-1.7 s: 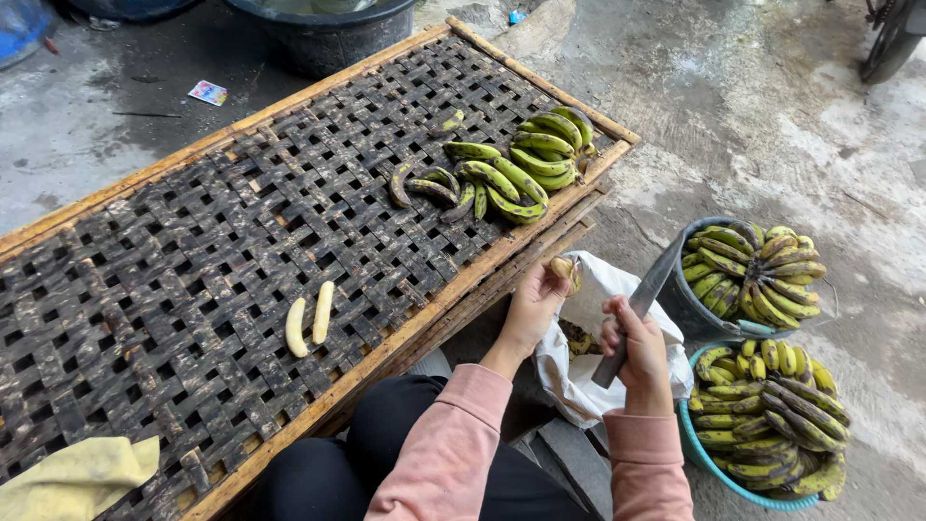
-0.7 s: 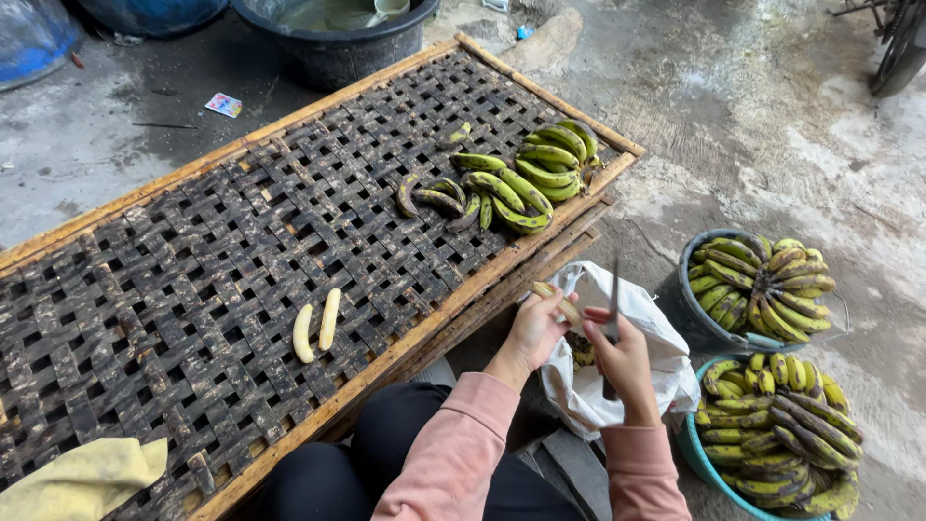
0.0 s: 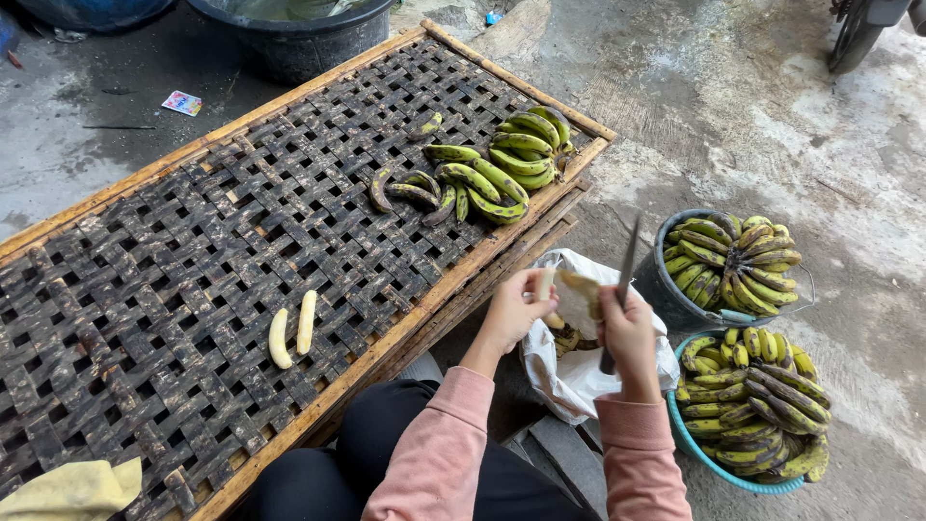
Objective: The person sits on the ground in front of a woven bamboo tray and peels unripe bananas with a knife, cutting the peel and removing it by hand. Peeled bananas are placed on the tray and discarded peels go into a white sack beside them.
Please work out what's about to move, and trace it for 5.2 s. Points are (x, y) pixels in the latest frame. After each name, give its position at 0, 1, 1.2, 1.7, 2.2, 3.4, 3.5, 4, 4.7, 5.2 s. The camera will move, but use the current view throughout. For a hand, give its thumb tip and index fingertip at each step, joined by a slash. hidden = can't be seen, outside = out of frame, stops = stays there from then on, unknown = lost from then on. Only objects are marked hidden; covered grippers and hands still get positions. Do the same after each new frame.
kitchen knife with dark handle: (622, 289) (617, 310) (614, 310) (606, 311) (600, 311) (554, 319) (555, 316) (593, 323) (592, 327) (600, 293)
small banana: (547, 289) (515, 281) (390, 270) (231, 356) stops
small curved dark banana: (378, 190) (378, 190) (378, 190) (378, 190) (347, 173) (517, 304) (540, 321) (548, 315) (515, 285) (564, 306)
left hand: (557, 299)/(552, 272) (515, 275)/(522, 259) (386, 292)/(389, 273) (359, 189)/(339, 174) (351, 180)/(329, 173) (542, 319)/(547, 297) (543, 317)/(548, 298) (549, 316)/(563, 304) (510, 279)/(517, 265) (570, 320)/(562, 294)
right hand: (601, 292)/(594, 299) (597, 309)/(601, 306) (615, 338)/(616, 322) (593, 323)/(602, 307) (583, 325)/(589, 311) (552, 338)/(572, 298) (552, 334)/(572, 298) (608, 311)/(586, 331) (592, 322)/(595, 322) (582, 290)/(575, 294)

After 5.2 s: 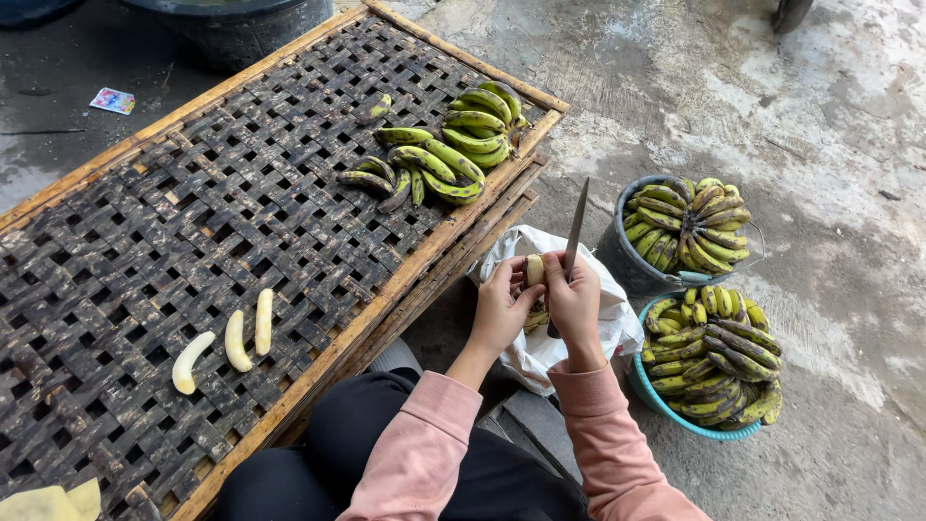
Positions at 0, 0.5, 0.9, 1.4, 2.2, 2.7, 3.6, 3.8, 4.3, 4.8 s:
kitchen knife with dark handle: (570, 255) (578, 291) (560, 258) (604, 284) (593, 294) (588, 305) (520, 257) (540, 252) (562, 290) (506, 284)
small curved dark banana: (534, 271) (475, 255) (521, 275) (516, 277) (344, 285) (244, 290) stops
small dark-skinned banana: (366, 181) (366, 181) (366, 181) (366, 181) (366, 181) (364, 177) (528, 247) (534, 252) (472, 238) (484, 244)
left hand: (541, 285)/(532, 259) (491, 255)/(488, 237) (533, 287)/(526, 263) (465, 250)/(483, 247) (322, 253)/(326, 234) (369, 178)/(379, 171) (512, 259)/(518, 233) (524, 261)/(529, 242) (469, 229)/(475, 227) (494, 244)/(479, 229)
right hand: (551, 253)/(545, 258) (563, 281)/(562, 274) (528, 275)/(530, 260) (571, 279)/(568, 274) (565, 300)/(570, 297) (561, 309)/(563, 306) (521, 277)/(539, 236) (542, 260)/(543, 254) (561, 286)/(573, 281) (510, 306)/(516, 256)

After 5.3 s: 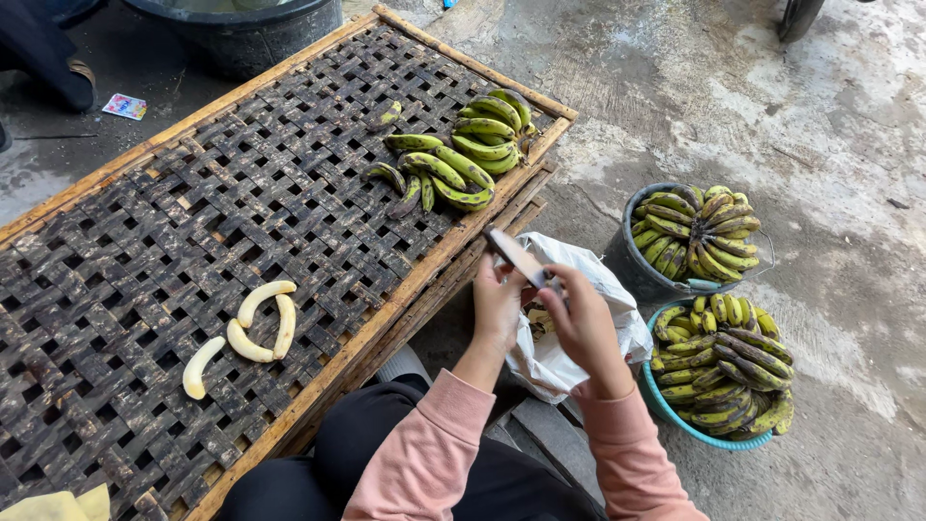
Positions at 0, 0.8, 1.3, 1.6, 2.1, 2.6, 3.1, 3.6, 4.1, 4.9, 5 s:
kitchen knife with dark handle: (534, 272) (574, 290) (557, 257) (553, 258) (584, 251) (592, 290) (556, 281) (596, 277) (562, 294) (594, 271) (584, 262)
small dark-skinned banana: (508, 256) (533, 269) (537, 267) (538, 268) (535, 268) (518, 261) (517, 270) (521, 276) (522, 286) (545, 294) (548, 300)
left hand: (527, 258)/(514, 248) (545, 283)/(543, 263) (552, 282)/(548, 258) (549, 282)/(545, 259) (542, 276)/(540, 253) (513, 262)/(503, 248) (530, 271)/(532, 265) (522, 266)/(538, 262) (543, 287)/(538, 273) (549, 302)/(546, 275) (553, 304)/(550, 280)
right hand: (545, 293)/(547, 269) (573, 281)/(574, 253) (548, 263)/(555, 249) (544, 265)/(553, 251) (566, 252)/(561, 257) (567, 285)/(571, 269) (563, 287)/(563, 270) (574, 277)/(573, 267) (545, 287)/(544, 281) (569, 279)/(575, 265) (560, 275)/(560, 268)

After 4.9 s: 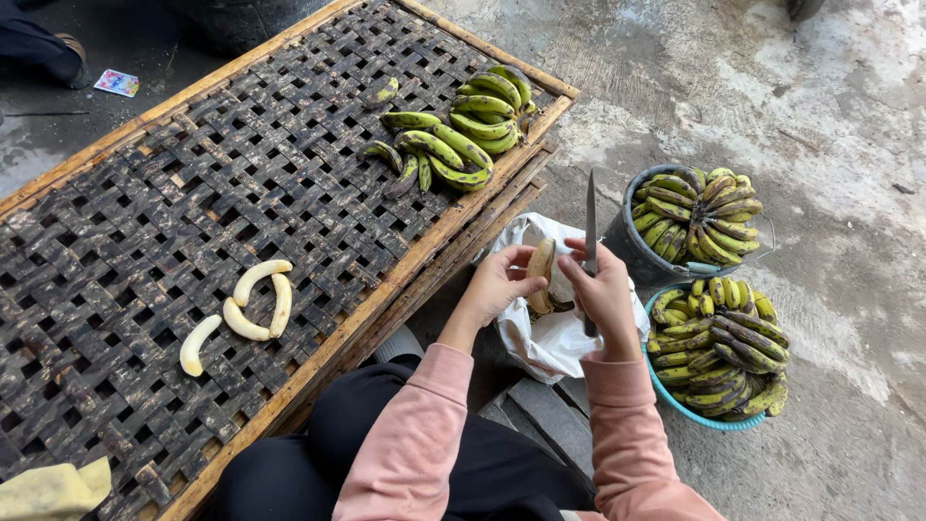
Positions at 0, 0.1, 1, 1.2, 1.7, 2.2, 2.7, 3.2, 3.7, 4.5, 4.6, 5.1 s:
kitchen knife with dark handle: (590, 252) (580, 243) (587, 264) (557, 248) (575, 253) (598, 281) (569, 273) (528, 262) (554, 264) (567, 271) (568, 265) (580, 259)
small dark-skinned banana: (540, 274) (543, 280) (489, 236) (518, 263) (370, 256) (173, 307) stops
small blotchy green banana: (383, 152) (383, 152) (383, 152) (383, 152) (383, 152) (383, 152) (403, 158) (526, 241) (534, 257) (493, 249) (506, 249) (525, 263)
left hand: (544, 282)/(542, 255) (548, 285)/(546, 261) (477, 228)/(482, 220) (507, 245)/(513, 239) (382, 246)/(377, 254) (346, 155)/(368, 125) (405, 154)/(396, 145) (516, 260)/(517, 235) (523, 263)/(531, 245) (491, 249)/(501, 238) (504, 256)/(513, 247) (519, 281)/(527, 246)
right hand: (565, 259)/(571, 245) (555, 255)/(556, 249) (561, 270)/(565, 252) (532, 265)/(535, 246) (572, 275)/(580, 255) (581, 295)/(589, 277) (565, 272)/(575, 246) (536, 280)/(553, 234) (562, 252)/(549, 258) (558, 276)/(560, 268) (535, 287)/(547, 262) (561, 259)/(555, 266)

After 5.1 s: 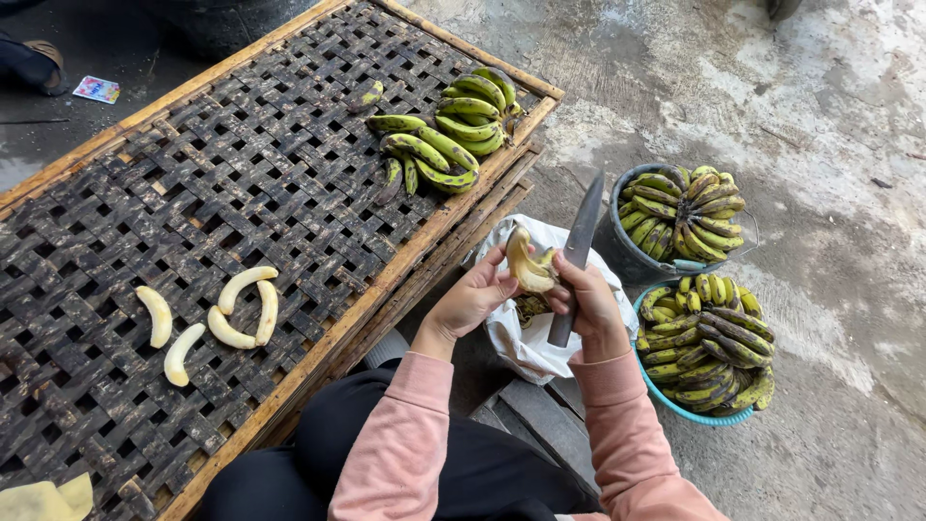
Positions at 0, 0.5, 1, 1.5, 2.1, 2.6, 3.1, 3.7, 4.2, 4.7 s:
kitchen knife with dark handle: (576, 255) (562, 244) (605, 255) (597, 288) (582, 276) (530, 282) (567, 280) (582, 274) (542, 292) (581, 274)
small blotchy green banana: (521, 259) (514, 266) (469, 248) (353, 266) (224, 287) stops
small green and black banana: (392, 179) (392, 179) (392, 179) (392, 179) (411, 171) (523, 267) (540, 287) (527, 254) (512, 244) (540, 263)
left hand: (515, 277)/(523, 243) (531, 288)/(518, 251) (479, 243)/(484, 231) (260, 264)/(238, 252) (411, 182)/(405, 177) (511, 247)/(523, 250) (539, 314)/(541, 268) (529, 267)/(532, 252) (519, 266)/(527, 262) (544, 274)/(538, 253)
right hand: (557, 255)/(551, 263) (530, 260)/(530, 250) (578, 256)/(577, 253) (574, 294)/(580, 286) (568, 285)/(570, 266) (529, 301)/(539, 245) (569, 282)/(559, 276) (593, 276)/(575, 252) (543, 315)/(552, 269) (598, 267)/(562, 259)

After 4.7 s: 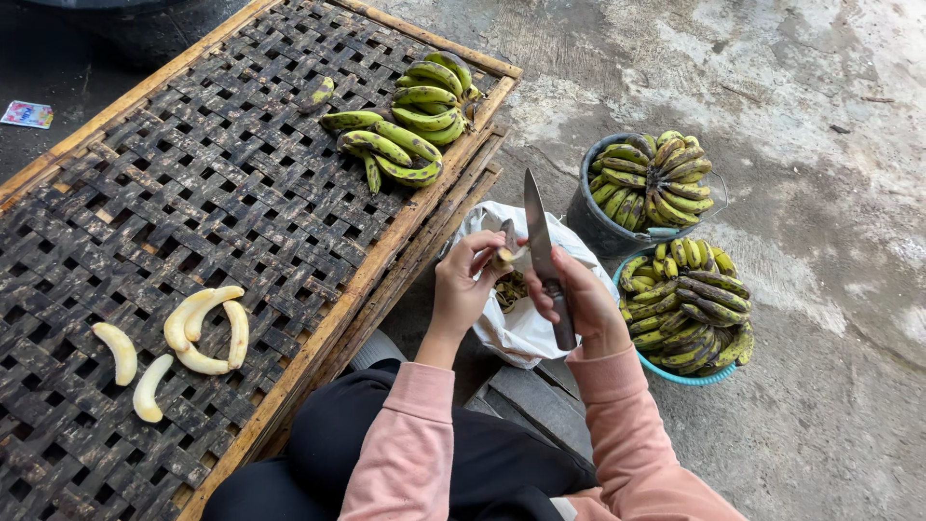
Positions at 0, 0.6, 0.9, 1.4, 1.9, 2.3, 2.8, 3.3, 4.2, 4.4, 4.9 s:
kitchen knife with dark handle: (544, 258) (547, 237) (548, 242) (535, 228) (548, 252) (518, 209) (528, 215) (563, 228) (544, 251) (548, 265) (545, 260)
small green and black banana: (501, 252) (491, 241) (492, 243) (493, 234) (468, 232) (487, 231) (491, 235) (458, 228) (504, 237) (511, 245) (524, 272)
left hand: (507, 262)/(498, 241) (482, 249)/(481, 222) (485, 251)/(487, 225) (496, 254)/(491, 223) (458, 235)/(463, 217) (494, 243)/(488, 222) (496, 244)/(492, 226) (453, 230)/(457, 213) (500, 242)/(502, 225) (508, 248)/(508, 230) (510, 258)/(526, 260)
right hand: (560, 249)/(524, 244) (553, 238)/(560, 226) (532, 247)/(537, 228) (509, 251)/(515, 241) (532, 262)/(534, 253) (494, 229)/(495, 225) (506, 228)/(503, 227) (539, 242)/(536, 240) (524, 269)/(519, 254) (525, 274)/(525, 262) (543, 264)/(540, 252)

